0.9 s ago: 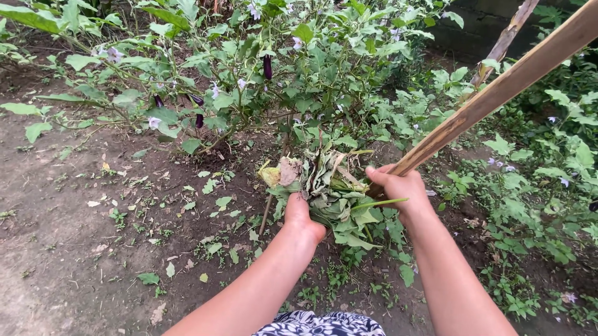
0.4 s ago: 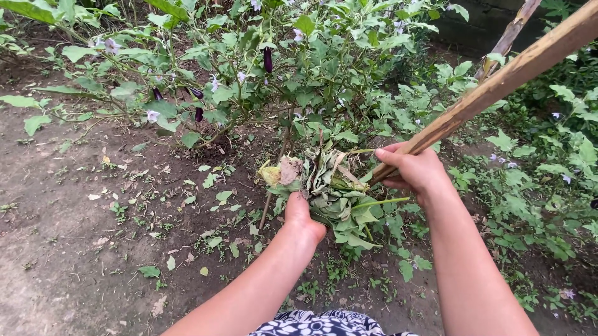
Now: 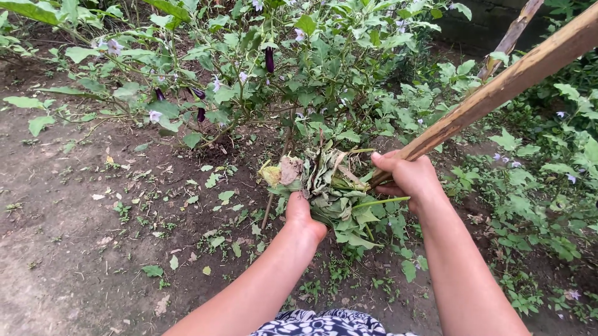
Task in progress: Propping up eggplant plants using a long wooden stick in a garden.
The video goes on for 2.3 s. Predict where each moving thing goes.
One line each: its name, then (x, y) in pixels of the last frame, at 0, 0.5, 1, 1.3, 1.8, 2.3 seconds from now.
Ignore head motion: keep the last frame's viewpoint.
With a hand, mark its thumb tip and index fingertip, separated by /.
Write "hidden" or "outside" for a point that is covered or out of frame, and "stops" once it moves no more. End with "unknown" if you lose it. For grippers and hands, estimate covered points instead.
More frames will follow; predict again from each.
right hand: (375, 156)/(379, 162) (375, 151)/(379, 157) (402, 131)/(407, 136) (393, 134)/(398, 137) (370, 161)/(376, 160) (370, 167)/(380, 165)

